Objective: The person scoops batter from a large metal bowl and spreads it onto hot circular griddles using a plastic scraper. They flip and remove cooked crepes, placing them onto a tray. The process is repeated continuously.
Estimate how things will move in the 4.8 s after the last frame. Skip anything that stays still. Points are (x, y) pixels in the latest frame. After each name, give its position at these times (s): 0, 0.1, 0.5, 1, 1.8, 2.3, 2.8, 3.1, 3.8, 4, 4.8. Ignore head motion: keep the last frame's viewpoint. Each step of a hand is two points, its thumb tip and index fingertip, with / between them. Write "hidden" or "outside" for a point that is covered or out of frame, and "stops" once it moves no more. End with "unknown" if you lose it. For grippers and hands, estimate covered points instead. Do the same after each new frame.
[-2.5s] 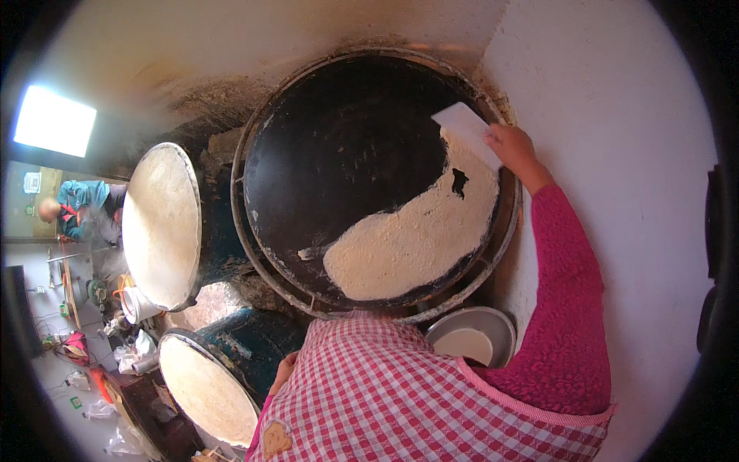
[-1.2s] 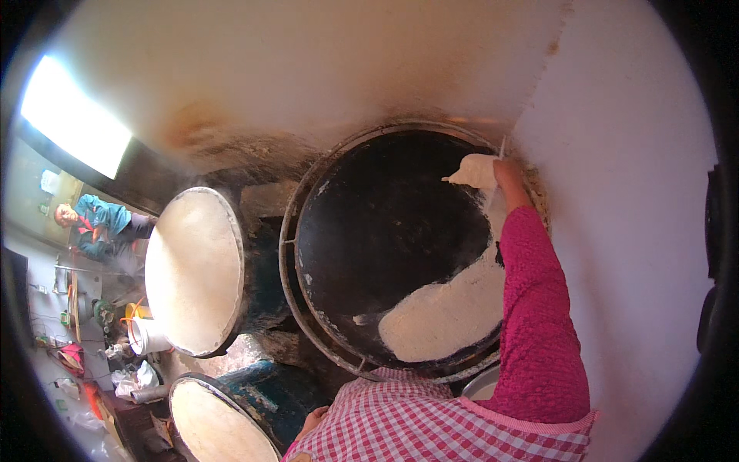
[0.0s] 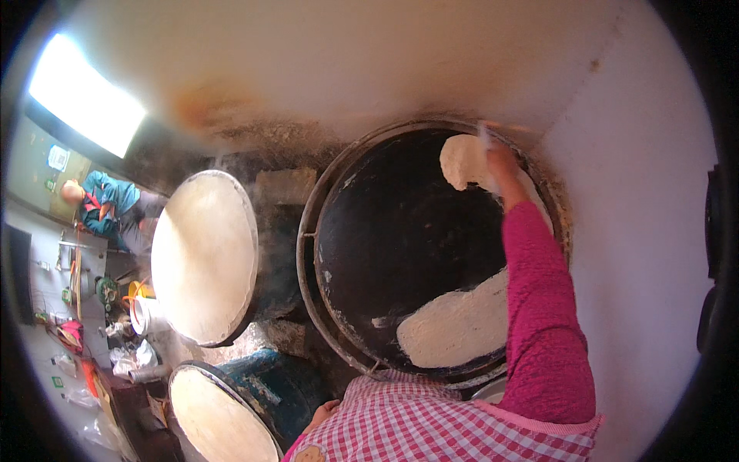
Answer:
white slotted plastic scraper: (487, 152) (455, 155) (501, 144) (439, 161) (423, 135) (380, 233) (359, 227) (374, 255) (352, 264) (337, 298) (424, 205)
right hand: (490, 152)/(489, 150) (458, 153)/(458, 150) (501, 149)/(503, 147) (445, 157)/(445, 155) (429, 147)/(431, 145) (396, 232)/(397, 231) (376, 220)/(379, 220) (394, 259)/(396, 257) (373, 265)/(376, 260) (346, 290)/(347, 283) (426, 201)/(430, 196)

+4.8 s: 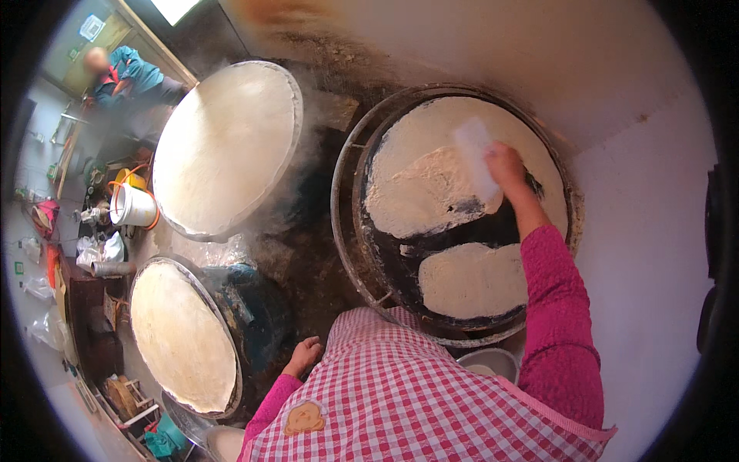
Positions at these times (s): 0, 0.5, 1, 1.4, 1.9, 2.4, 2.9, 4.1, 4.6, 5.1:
white slotted plastic scraper: (477, 158) (480, 160) (545, 205) (497, 154) (550, 220) (554, 181) (545, 237) (536, 240) (470, 227) (535, 263)
left hand: (319, 346)/(318, 338) (326, 340)/(326, 334) (330, 334)/(329, 327) (323, 337)/(322, 331) (330, 326)/(328, 320) (319, 334)/(317, 327) (318, 324)/(319, 317) (301, 320)/(300, 315) (299, 321)/(298, 314) (295, 325)/(295, 317)
right hand: (481, 155)/(484, 154) (492, 157)/(491, 158) (553, 205)/(550, 202) (510, 155)/(510, 156) (562, 225)/(560, 222) (561, 198)/(562, 193) (556, 249)/(556, 243) (531, 256)/(533, 256) (483, 235)/(481, 231) (526, 281)/(529, 281)

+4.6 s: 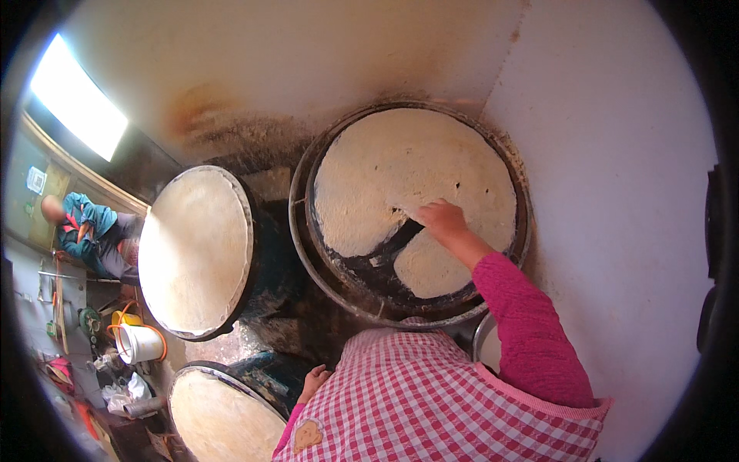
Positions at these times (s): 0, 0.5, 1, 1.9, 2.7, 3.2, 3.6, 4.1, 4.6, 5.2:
white slotted plastic scraper: (418, 216) (493, 212) (412, 230) (414, 229) (393, 263) (385, 307) outside outside (383, 279) (409, 224)
left hand: (327, 372)/(324, 367) (326, 377)/(323, 372) (328, 379)/(325, 372) (328, 389)/(325, 380) (369, 424)/(363, 419) (387, 434)/(384, 430) (396, 451)/(389, 445) (399, 448)/(393, 442) (376, 426)/(372, 422) (358, 414)/(355, 409)
right hand: (432, 216)/(429, 214) (495, 231)/(497, 229) (430, 235)/(429, 234) (423, 245)/(424, 243) (415, 243)/(412, 244) (393, 297)/(389, 298) outside outside (392, 268)/(387, 264) (426, 229)/(420, 223)

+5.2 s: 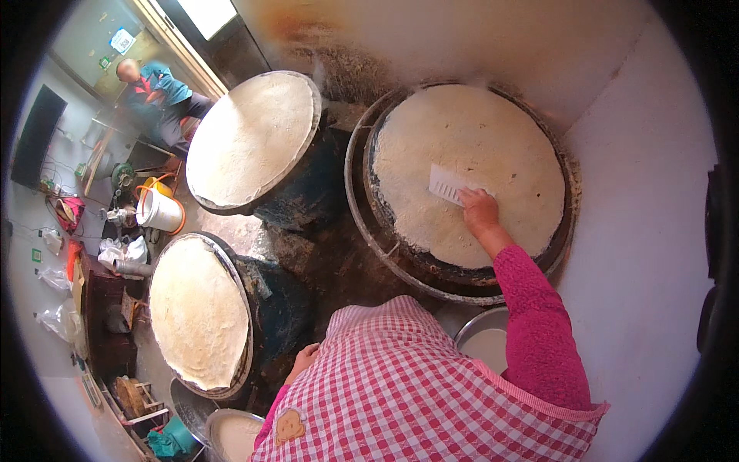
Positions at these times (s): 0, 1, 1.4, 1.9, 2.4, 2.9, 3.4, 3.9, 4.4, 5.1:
white slotted plastic scraper: (455, 187) (458, 253) (411, 203) (542, 205) (510, 349) hidden hidden hidden hidden hidden
left hand: (320, 350)/(320, 345) (316, 348)/(318, 339) (309, 354)/(309, 348) (318, 339)/(316, 332) (327, 338)/(328, 330) (320, 358)/(321, 350) (330, 377)/(329, 368) (335, 399)/(336, 392) (338, 394)/(338, 384) (300, 403)/(296, 390)
right hand: (469, 199)/(466, 191) (456, 255)/(456, 248) (431, 214)/(430, 210) (553, 212)/(550, 209) (520, 346)/(520, 343) (489, 356)/(492, 355) (499, 336)/(501, 333) (505, 329)/(508, 328) (493, 338)/(499, 332) (405, 326)/(405, 319)

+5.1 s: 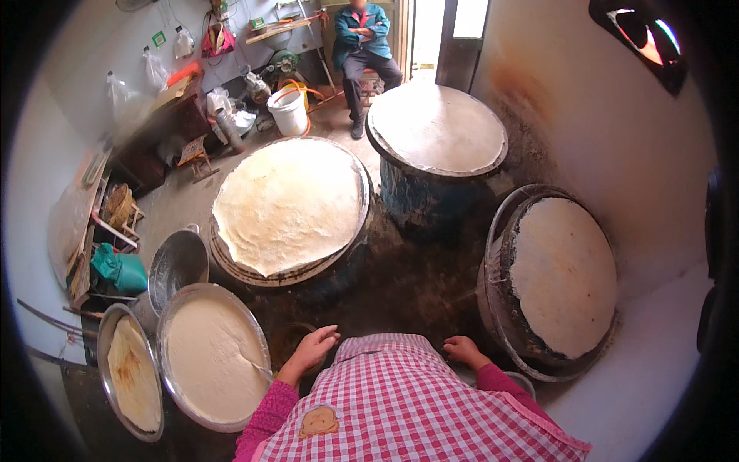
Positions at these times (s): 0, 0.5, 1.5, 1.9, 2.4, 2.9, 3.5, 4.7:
yellow scraper with metal edge: hidden (281, 400) (299, 383) (341, 294) (362, 173) (354, 179) (356, 183) (353, 167)
left hand: (333, 339)/(335, 327) (323, 402)/(321, 398) (306, 404)/(308, 403) (337, 319)/(343, 316) (332, 356)/(335, 357) (324, 363)/(326, 364) (321, 365)/(324, 363) (333, 372)/(336, 371)
right hand: (447, 347)/(447, 343) (450, 342)/(449, 338) (392, 337)/(393, 330) (367, 302)/(352, 294) (376, 188)/(373, 182) (368, 189)/(367, 184) (369, 191)/(371, 186) (365, 175)/(365, 172)

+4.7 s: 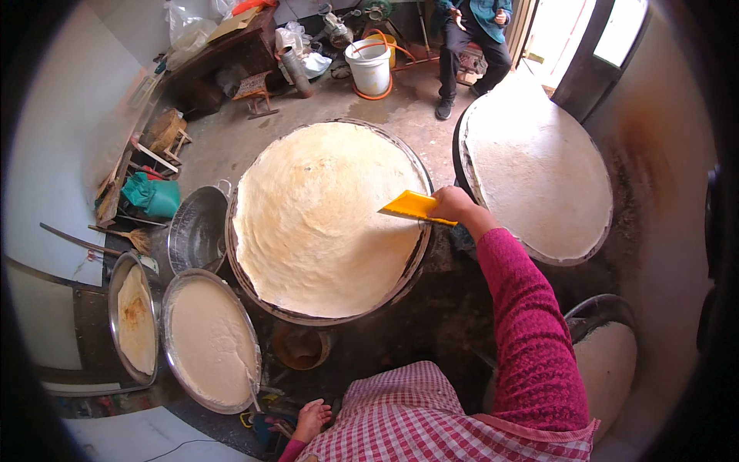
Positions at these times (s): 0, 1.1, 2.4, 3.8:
yellow scraper with metal edge: (418, 208) (478, 320) (573, 249) (594, 236)
left hand: (317, 404)/(322, 401) (323, 375)/(326, 373) (338, 362)/(339, 360) (331, 366)/(331, 363)
right hand: (431, 215)/(433, 207) (478, 328)/(484, 321) (575, 255)/(578, 251) (596, 248)/(598, 245)

